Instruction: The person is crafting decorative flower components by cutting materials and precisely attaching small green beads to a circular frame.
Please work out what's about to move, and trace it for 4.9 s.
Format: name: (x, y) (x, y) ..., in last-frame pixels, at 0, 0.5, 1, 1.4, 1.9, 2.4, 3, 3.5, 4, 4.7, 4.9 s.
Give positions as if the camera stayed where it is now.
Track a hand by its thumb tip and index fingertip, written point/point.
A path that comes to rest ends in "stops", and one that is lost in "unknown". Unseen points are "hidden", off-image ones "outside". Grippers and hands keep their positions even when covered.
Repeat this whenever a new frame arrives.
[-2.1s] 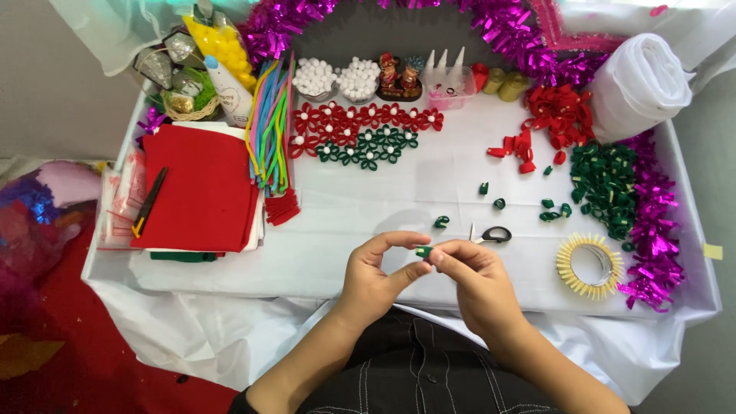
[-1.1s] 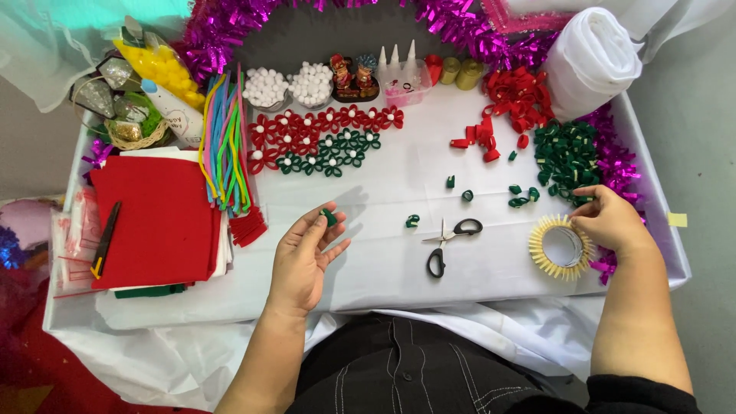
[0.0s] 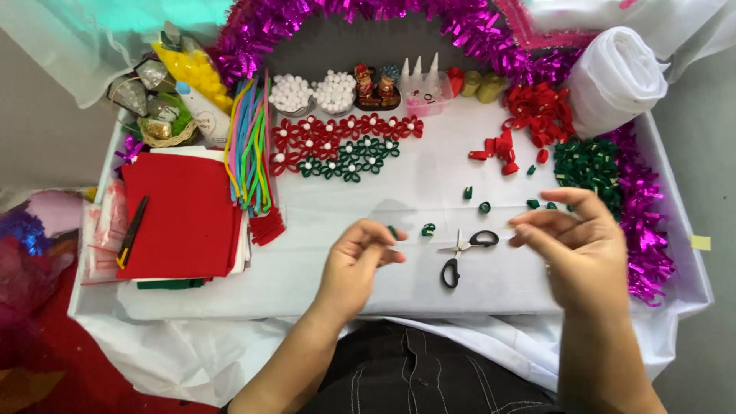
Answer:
green felt petal loop: (393, 232) (396, 235) (390, 239) (384, 240) (384, 243) (391, 246) (391, 251) (413, 287) (415, 285) (416, 281) (424, 278)
small yellow tape piece: (509, 240) (428, 259) (421, 269) (417, 276) (416, 276) (415, 280) (434, 275) (412, 288) (414, 296) (417, 294) (409, 285)
left hand: (383, 244)/(389, 244) (418, 270)/(404, 244) (415, 272)/(401, 246) (416, 285)/(395, 253) (412, 283)/(394, 253) (410, 281)/(403, 256) (400, 270)/(406, 263) (421, 301)/(414, 281) stops
right hand: (519, 230)/(543, 199) (441, 264)/(463, 232) (431, 272)/(460, 243) (427, 280)/(463, 250) (429, 285)/(458, 246) (418, 290)/(447, 248) (443, 275)/(484, 258) (432, 283)/(468, 270) (425, 294)/(466, 274) (425, 289)/(460, 262) (420, 286)/(454, 262)

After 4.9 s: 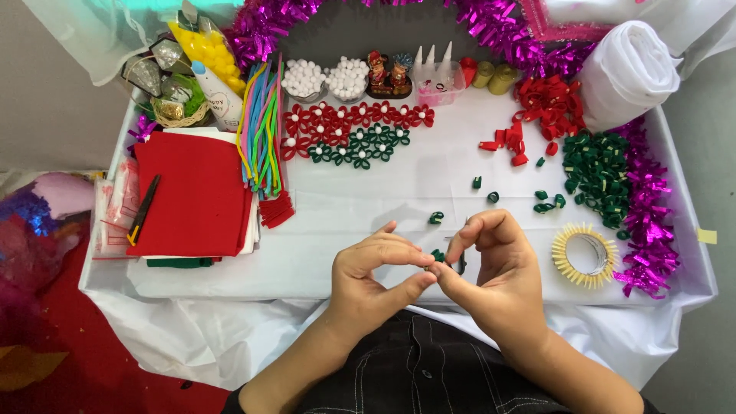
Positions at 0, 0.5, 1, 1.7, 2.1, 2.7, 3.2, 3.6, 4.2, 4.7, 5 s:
green felt petal loop: (437, 256) (411, 244) (396, 239) (402, 237) (406, 235) (412, 240) (423, 252) (425, 269) stops
green felt strip, curled: (437, 217) (437, 217) (428, 214) (426, 220) (414, 226) (408, 250) (382, 273) (379, 290) (377, 301) (375, 295) (375, 292)
small yellow tape piece: (421, 264) (405, 248) (392, 242) (398, 239) (401, 238) (408, 244) (414, 262) (420, 279) (421, 287) (420, 284) hidden
left hand: (435, 277)/(427, 265) (403, 249)/(399, 240) (391, 243)/(388, 232) (396, 240)/(392, 230) (401, 239)/(398, 230) (407, 244)/(404, 236) (417, 264)/(412, 258) (423, 290)/(420, 272) (426, 289)/(421, 281) (423, 284)/(419, 279) (423, 283)/(420, 278)
right hand: (433, 264)/(467, 241) (445, 223)/(447, 208) (438, 216)/(436, 213) (433, 226)/(431, 212) (433, 228)/(427, 212) (445, 257)/(447, 249) (428, 275)/(442, 239) (434, 286)/(457, 242) (436, 290)/(452, 242) (431, 288)/(448, 240) (426, 285)/(445, 236)

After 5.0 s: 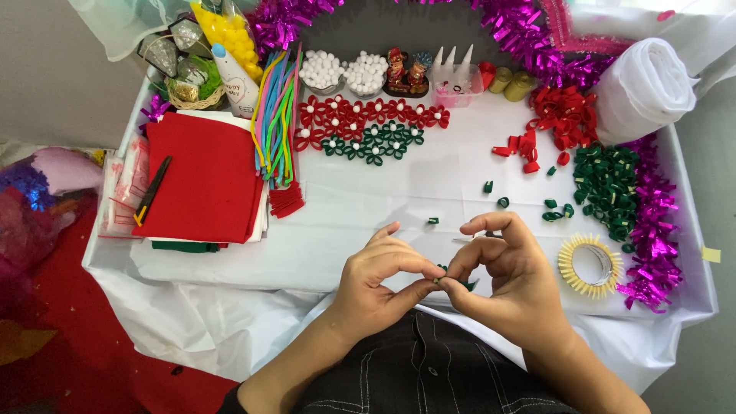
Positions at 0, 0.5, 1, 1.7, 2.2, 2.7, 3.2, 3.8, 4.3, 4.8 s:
green felt petal loop: (442, 270) (443, 272) (440, 276) (436, 282) (435, 282) (429, 269) (429, 273) (433, 267) (437, 270) (427, 281)
green felt strip, curled: (439, 281) (438, 281) (439, 282) (441, 283) (440, 284) (438, 271) (436, 274) (443, 272) (450, 281) (456, 298)
left hand: (439, 281)/(438, 276) (441, 282)/(438, 277) (438, 284)/(438, 276) (440, 301)/(441, 271) (442, 288)/(437, 279) (430, 275)/(425, 262) (439, 282)/(432, 269) (433, 279)/(428, 268) (436, 286)/(429, 273) (427, 286)/(423, 289)
right hand: (442, 284)/(465, 236) (442, 281)/(466, 236) (442, 287)/(456, 270) (446, 284)/(461, 266) (441, 276)/(459, 262) (440, 276)/(452, 261) (441, 273)/(457, 257) (452, 276)/(478, 260) (461, 288)/(487, 275) (455, 307)/(484, 289)

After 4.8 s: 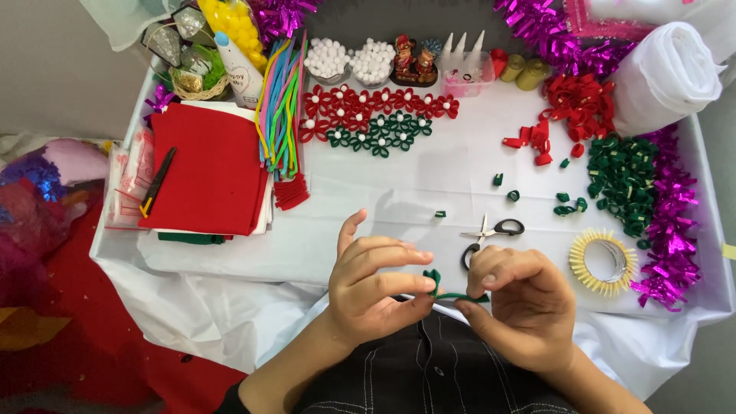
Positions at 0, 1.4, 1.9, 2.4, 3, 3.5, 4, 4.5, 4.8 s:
green felt petal loop: (432, 278) (433, 307) (430, 295) (436, 311) (449, 344) (457, 348) (453, 353) (447, 343) (449, 341)
green felt strip, curled: (462, 297) (458, 302) (459, 291) (481, 304) (474, 319) (483, 322) (486, 319) (482, 317) (477, 314)
small yellow tape piece: (440, 292) (452, 302) hidden hidden hidden hidden (465, 344) hidden hidden
left hand: (433, 283)/(429, 286) (428, 309)/(423, 316) (444, 308)/(419, 272) (447, 320)/(420, 289) (455, 340)/(439, 331) (455, 340)/(444, 341) (462, 347)/(470, 333) stops
right hand: (461, 305)/(492, 287) (474, 305)/(510, 306) (474, 290)/(500, 269) (495, 298)/(545, 286) (483, 344)/(523, 319) (489, 349)/(531, 322) (491, 331)/(530, 299) (485, 332)/(524, 304) (478, 331)/(519, 304)

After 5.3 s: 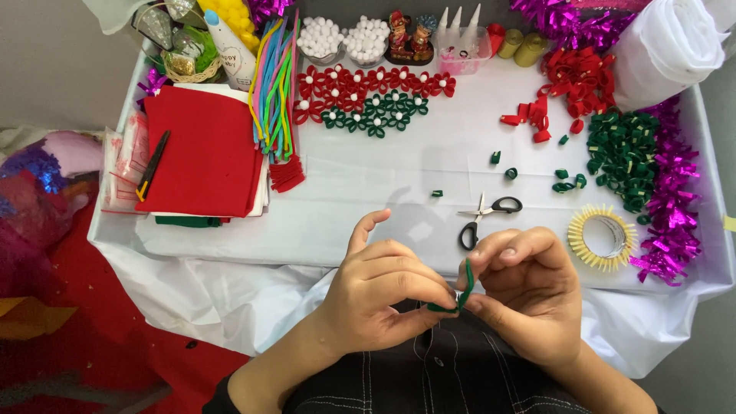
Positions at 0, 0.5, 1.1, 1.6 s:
green felt strip, curled: (469, 284) (475, 297) (481, 300) (469, 291)
right hand: (470, 304)/(509, 265) (468, 305)/(505, 268) (477, 306)/(514, 308) (469, 310)/(474, 274)

